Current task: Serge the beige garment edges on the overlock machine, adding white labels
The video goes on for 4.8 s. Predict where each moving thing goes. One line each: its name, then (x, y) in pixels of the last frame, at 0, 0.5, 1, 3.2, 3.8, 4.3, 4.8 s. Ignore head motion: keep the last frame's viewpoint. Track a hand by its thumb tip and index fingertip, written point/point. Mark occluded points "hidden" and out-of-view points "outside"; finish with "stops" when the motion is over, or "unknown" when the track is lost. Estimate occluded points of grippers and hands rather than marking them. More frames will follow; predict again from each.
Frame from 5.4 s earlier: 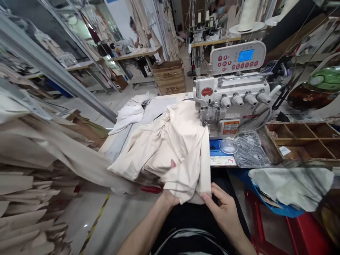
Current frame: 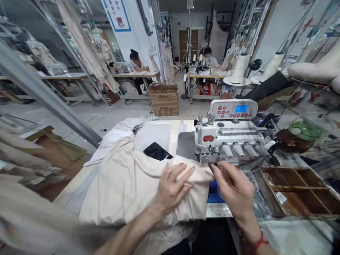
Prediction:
small white label: hidden hidden hidden (191, 205) (193, 227) (197, 216) (193, 222)
left hand: (188, 183)/(193, 172) (193, 174)/(197, 166) (197, 175)/(199, 174) (185, 214)/(186, 220) (200, 213)/(200, 218) (205, 224)/(206, 218) (200, 218)/(202, 228)
right hand: (212, 168)/(210, 168) (214, 178)/(208, 173) (194, 200)/(192, 199) (193, 223)/(184, 214) (200, 229)/(190, 230) (199, 216)/(199, 231) (195, 218)/(198, 219)

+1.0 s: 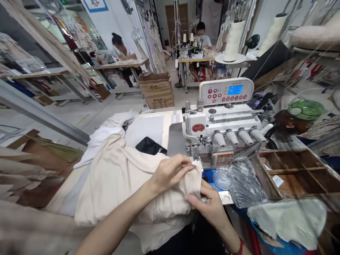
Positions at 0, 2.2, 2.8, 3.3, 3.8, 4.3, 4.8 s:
small white label: hidden (182, 200) (185, 223) (190, 210) (185, 218) (185, 209) (190, 197)
left hand: (187, 168)/(189, 167) (176, 210)/(179, 215) (192, 209)/(193, 212) (198, 219)/(200, 210) (190, 215)/(195, 222) (186, 209)/(182, 209) (190, 193)/(187, 199)
right hand: (186, 194)/(185, 192) (184, 219)/(174, 211) (193, 224)/(181, 227) (193, 209)/(192, 225) (187, 214)/(191, 214) (192, 208)/(193, 218) (195, 197)/(192, 205)

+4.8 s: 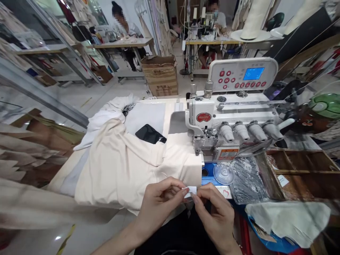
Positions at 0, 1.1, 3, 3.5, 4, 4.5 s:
beige garment: (133, 170) (134, 167) (161, 162) (150, 158) (148, 161) (157, 155)
left hand: (190, 187)/(185, 191) (178, 160)/(173, 142) (173, 99)/(174, 103) (196, 170)/(199, 165) (180, 172)/(177, 150) (175, 143)/(174, 128)
right hand: (195, 191)/(191, 200) (189, 205)/(189, 195) unknown

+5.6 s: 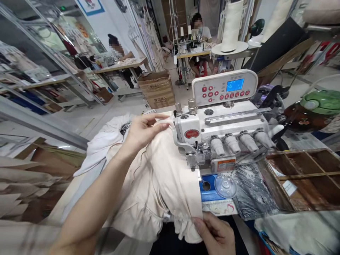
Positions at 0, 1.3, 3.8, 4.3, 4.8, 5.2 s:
beige garment: (157, 181) (141, 169) outside outside outside outside
beige garment: hidden hidden outside outside (138, 194) (122, 196)
left hand: (170, 125)/(167, 120) (182, 159)/(186, 161) unknown
right hand: (194, 218)/(190, 224) (194, 180)/(192, 165) unknown

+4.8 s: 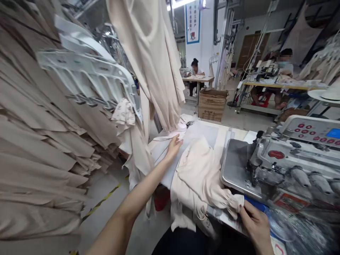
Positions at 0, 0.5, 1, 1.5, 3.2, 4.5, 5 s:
beige garment: (197, 181) (186, 174) (183, 176) (198, 195) outside (225, 213) (233, 212)
left hand: (181, 138)/(179, 136) (170, 150)/(168, 158) (174, 168)/(174, 165) (178, 174)/(177, 166) (202, 220)/(202, 224) (240, 172)/(233, 171) (242, 190)/(252, 186)
right hand: (236, 202)/(238, 214) (203, 184)/(198, 175) (223, 163)/(221, 169) (262, 235)/(258, 222) outside/(224, 225) (236, 212)/(231, 211) (237, 214)/(242, 240)

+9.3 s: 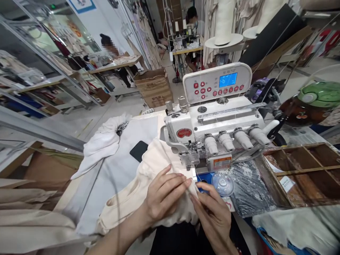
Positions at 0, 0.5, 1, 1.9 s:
beige garment: (149, 188) (160, 192) (148, 193) (161, 191)
left hand: (178, 189)/(189, 184) (151, 178)/(146, 160) unknown
right hand: (194, 196)/(189, 200) (191, 195)/(189, 203) (188, 203)/(191, 219) (187, 229)/(189, 254)

